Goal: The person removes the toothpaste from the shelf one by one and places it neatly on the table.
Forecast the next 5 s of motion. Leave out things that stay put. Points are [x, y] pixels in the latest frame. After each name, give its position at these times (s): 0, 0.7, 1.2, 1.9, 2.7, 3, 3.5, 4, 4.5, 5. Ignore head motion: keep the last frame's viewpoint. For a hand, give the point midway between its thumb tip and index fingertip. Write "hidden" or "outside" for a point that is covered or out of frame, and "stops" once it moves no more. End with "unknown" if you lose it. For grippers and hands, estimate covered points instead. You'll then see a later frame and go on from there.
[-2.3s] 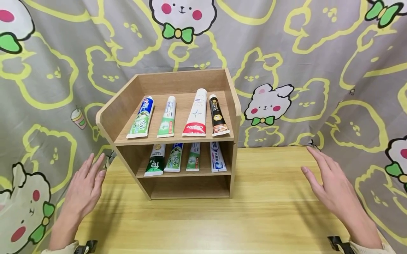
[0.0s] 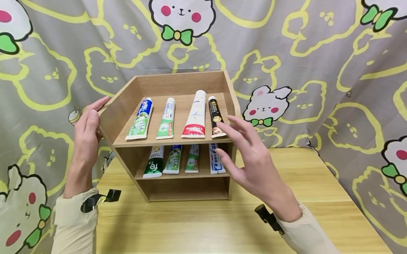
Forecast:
black and gold toothpaste tube: [216, 116] [216, 116] [215, 115] [212, 119] [206, 124] [204, 129] [208, 138] [223, 143] [248, 144] [262, 140]
right hand: [218, 138] [200, 125] [207, 123] [206, 134] [203, 139] [203, 146] [209, 156] [226, 166] [250, 172] [263, 162]

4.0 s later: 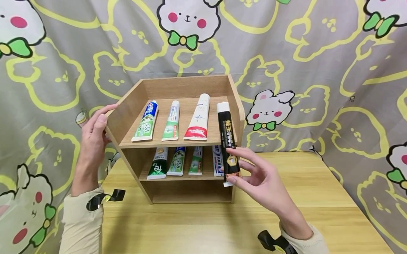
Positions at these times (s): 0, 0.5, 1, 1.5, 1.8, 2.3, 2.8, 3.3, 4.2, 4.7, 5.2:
black and gold toothpaste tube: [228, 144] [252, 145] [265, 141] [264, 140] [264, 140] [263, 145] [259, 152] [254, 159] [250, 164] stops
right hand: [230, 168] [254, 174] [267, 164] [267, 158] [266, 158] [264, 158] [262, 163] [257, 169] [255, 174] stops

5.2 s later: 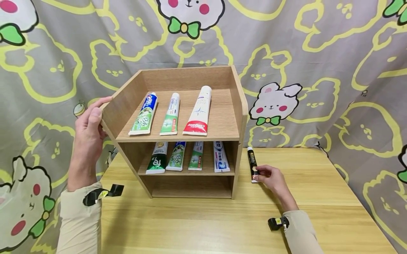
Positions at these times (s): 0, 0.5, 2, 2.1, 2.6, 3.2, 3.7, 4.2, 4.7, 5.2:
right hand: [257, 174] [261, 166] [270, 154] [269, 154] [251, 153] [225, 148] [205, 135] [192, 126] [187, 120] [190, 119]

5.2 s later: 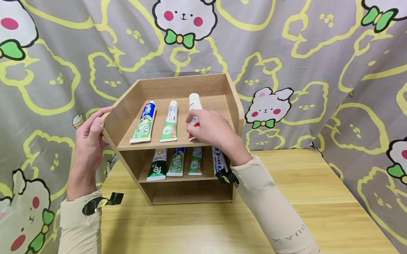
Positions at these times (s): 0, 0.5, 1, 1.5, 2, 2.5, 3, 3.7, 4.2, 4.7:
white and red Colgate toothpaste tube: [196, 115] [198, 119] [200, 119] [198, 118] [201, 119] [204, 124] [210, 132] [227, 134] [249, 132] [268, 131]
right hand: [189, 125] [196, 119] [198, 121] [197, 125] [198, 135] [203, 146] [211, 157] [230, 164] [250, 163] [271, 159]

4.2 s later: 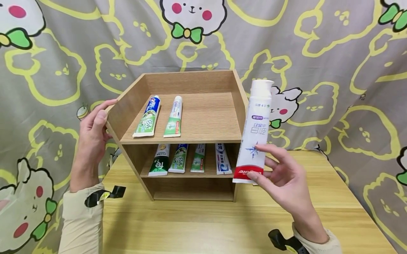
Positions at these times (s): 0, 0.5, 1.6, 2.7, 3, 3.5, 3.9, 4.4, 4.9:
white and red Colgate toothpaste tube: [256, 132] [275, 131] [289, 138] [282, 149] [280, 152] [278, 156] [276, 161] [273, 164] [271, 167]
right hand: [255, 164] [277, 160] [294, 155] [288, 159] [285, 161] [282, 165] [281, 168] [280, 171] [277, 173]

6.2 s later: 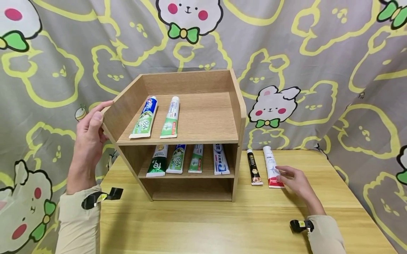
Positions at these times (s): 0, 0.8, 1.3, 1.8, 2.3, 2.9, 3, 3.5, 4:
right hand: [278, 173] [286, 160] [290, 156] [293, 156] [287, 162] [257, 172] [253, 172] [223, 167] [200, 151]

